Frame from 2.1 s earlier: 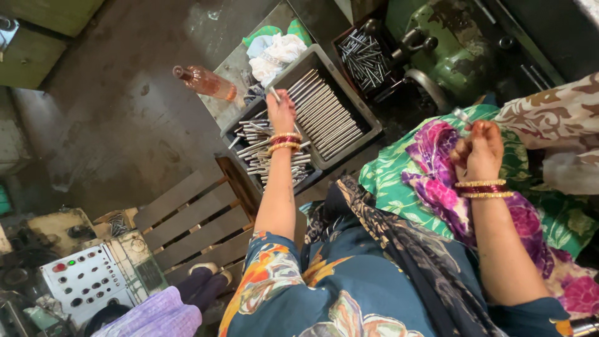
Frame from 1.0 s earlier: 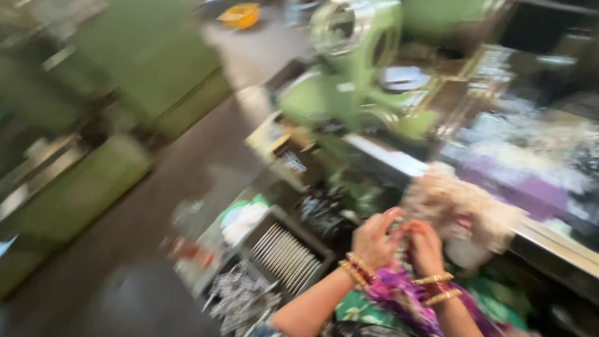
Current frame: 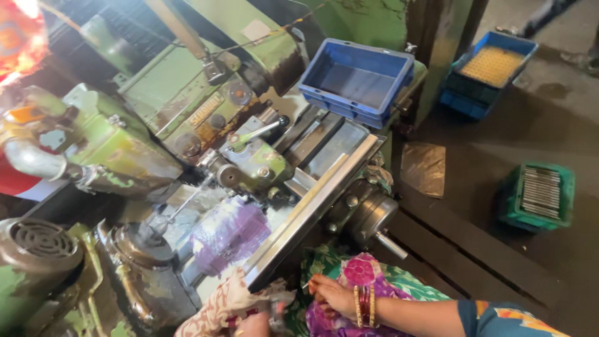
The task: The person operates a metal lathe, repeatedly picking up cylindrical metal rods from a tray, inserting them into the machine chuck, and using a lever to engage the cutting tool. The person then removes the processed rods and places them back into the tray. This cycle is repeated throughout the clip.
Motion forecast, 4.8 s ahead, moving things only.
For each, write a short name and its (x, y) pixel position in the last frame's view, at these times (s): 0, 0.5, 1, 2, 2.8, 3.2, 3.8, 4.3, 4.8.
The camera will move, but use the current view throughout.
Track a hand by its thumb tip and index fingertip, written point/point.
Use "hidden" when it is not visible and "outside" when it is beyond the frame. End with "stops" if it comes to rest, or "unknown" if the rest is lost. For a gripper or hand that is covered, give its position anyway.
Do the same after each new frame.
steel rod: outside outside outside outside hidden hidden hidden hidden (221, 187)
steel rod: (185, 203) (185, 203) (185, 203) (185, 203) (185, 203) (185, 203) (185, 203) (148, 205) (154, 215)
ring-shaped metal drive dog: (278, 314) outside outside outside hidden hidden hidden (203, 193) (200, 199)
tailstock lever with black knob: (260, 132) (260, 132) (260, 132) (260, 132) (260, 132) (260, 132) (274, 139) (267, 130) (279, 126)
left hand: (287, 302)/(271, 321) (254, 316)/(246, 334) outside outside (213, 330)/(214, 331) (196, 265)/(198, 262) (230, 215)/(229, 216) (209, 186)/(216, 189) (200, 194)/(205, 191)
right hand: (313, 284)/(312, 296) (418, 241)/(408, 237) (489, 273)/(489, 274) (473, 271)/(475, 279) (476, 243)/(473, 257) (353, 155)/(351, 164) (304, 134)/(303, 134) (306, 127)/(305, 125) (309, 115)/(314, 120)

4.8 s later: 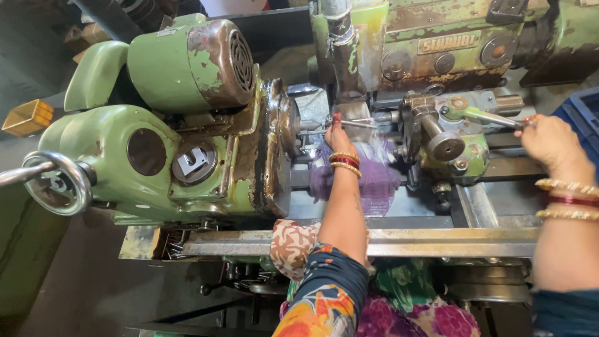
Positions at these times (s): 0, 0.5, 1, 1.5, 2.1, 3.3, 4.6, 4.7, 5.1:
steel rod: (356, 124) (348, 131) (348, 124) (348, 123) (347, 125) (358, 162) hidden hidden hidden
steel rod: (346, 133) (345, 146) (352, 141) (357, 136) (361, 137) hidden hidden hidden hidden
ring-shaped metal drive dog: (329, 121) (326, 125) (326, 127) (325, 126) (325, 127) (333, 164) hidden hidden hidden
ring-shaped metal drive dog: hidden hidden hidden hidden hidden (379, 217) outside outside outside
tailstock lever with black knob: (493, 118) (490, 121) (489, 127) (494, 126) (495, 129) (523, 174) hidden hidden hidden
left hand: (335, 117)/(338, 116) (333, 120)/(334, 121) (327, 118)/(332, 118) (329, 121)/(329, 119) (327, 122)/(329, 119) (372, 213)/(361, 203) outside outside outside
right hand: (523, 127)/(520, 134) (524, 129)/(529, 129) (514, 143)/(518, 137) (516, 149)/(523, 137) (518, 151)/(518, 144) (532, 330)/(537, 319) outside outside (252, 336)/outside

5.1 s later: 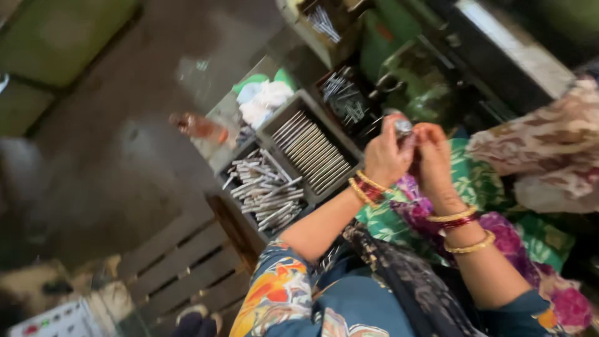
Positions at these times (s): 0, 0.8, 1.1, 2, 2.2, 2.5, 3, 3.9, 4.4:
ring-shaped metal drive dog: (402, 128) (438, 133) (436, 132) (434, 132) (432, 133) (430, 134) (429, 137) stops
small metal key wrench: (410, 152) (441, 142) hidden hidden hidden hidden hidden hidden hidden
left hand: (414, 134)/(401, 118) (325, 160)/(328, 154) (316, 135)/(300, 121) (338, 167)/(318, 137) (336, 168)/(322, 145) (334, 167)/(324, 153) (326, 155)/(319, 144) (309, 133)/(291, 107) (296, 134)/(291, 135)
right hand: (421, 135)/(416, 135) (450, 141)/(446, 145) (449, 141)/(445, 144) (448, 139)/(442, 142) (445, 141)/(440, 144) stops

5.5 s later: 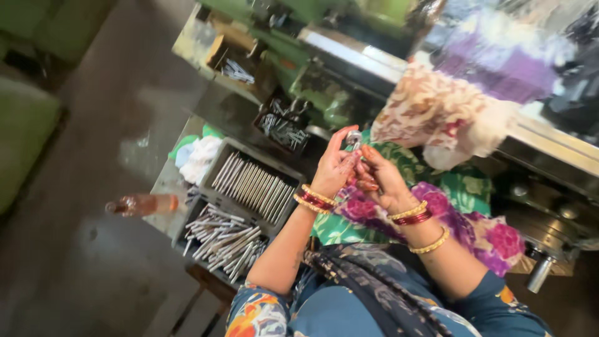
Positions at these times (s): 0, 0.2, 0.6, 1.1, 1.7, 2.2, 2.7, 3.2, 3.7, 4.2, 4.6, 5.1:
steel rod: (354, 154) (359, 162) (371, 182) (418, 179) outside hidden hidden hidden hidden hidden outside outside
ring-shaped metal drive dog: (353, 139) (366, 146) (414, 172) hidden hidden outside outside outside outside outside outside outside
small metal key wrench: (361, 153) hidden hidden hidden outside hidden hidden hidden hidden hidden hidden hidden
left hand: (360, 152)/(355, 127) (366, 156)/(366, 141) (444, 192)/(439, 181) (481, 243)/(471, 235) outside outside outside outside outside outside outside outside
right hand: (367, 148)/(363, 154) (382, 154)/(378, 159) (423, 175)/(421, 180) (464, 198)/(457, 211) outside outside outside outside outside outside outside outside

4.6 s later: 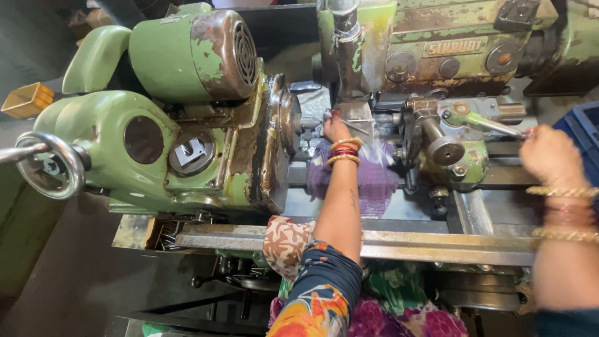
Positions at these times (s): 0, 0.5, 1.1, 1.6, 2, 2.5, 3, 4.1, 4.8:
steel rod: (355, 127) (355, 137) (350, 130) (347, 143) (293, 197) (184, 307) hidden outside outside
ring-shaped metal drive dog: hidden hidden hidden hidden hidden (178, 301) (222, 336) (245, 311) (285, 289)
ring-shaped metal drive dog: (328, 116) (328, 118) (324, 118) (321, 129) (321, 129) hidden hidden hidden hidden
tailstock lever with black knob: (495, 125) (505, 123) (491, 127) (501, 156) stops
left hand: (336, 108)/(343, 116) (333, 112)/(341, 112) (329, 111)/(332, 112) (336, 116)/(335, 122) (378, 171)/(355, 151) (173, 311)/(174, 312) outside outside outside
right hand: (528, 137)/(526, 139) (538, 137)/(540, 130) (517, 145)/(523, 143) (578, 291)/(586, 281) (526, 305)/(535, 293) outside/(414, 322) outside (229, 330)/(231, 332) (265, 310)/(272, 308)

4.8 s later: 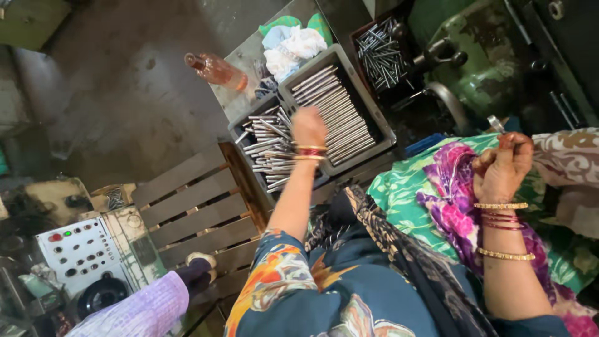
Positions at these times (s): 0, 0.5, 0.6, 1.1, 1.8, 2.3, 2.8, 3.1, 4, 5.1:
steel rod: hidden hidden (264, 99) (393, 84) (543, 232) outside outside hidden hidden hidden
ring-shaped metal drive dog: (495, 124) (500, 122) (500, 119) (531, 115) outside outside outside outside outside outside
small metal key wrench: (502, 136) (510, 132) (512, 135) (523, 152) outside outside (588, 221) (581, 220) (567, 216) (567, 221)
left hand: (316, 114)/(318, 112) (288, 115)/(281, 121) (284, 106)/(279, 107) (395, 54)/(400, 63) outside outside outside outside outside outside
right hand: (511, 135)/(513, 138) (515, 133)/(512, 137) (517, 131)/(515, 135) (545, 132)/(527, 137) outside outside outside/(577, 249) (571, 213)/(565, 211) (561, 206)/(553, 204) (559, 216)/(552, 215)

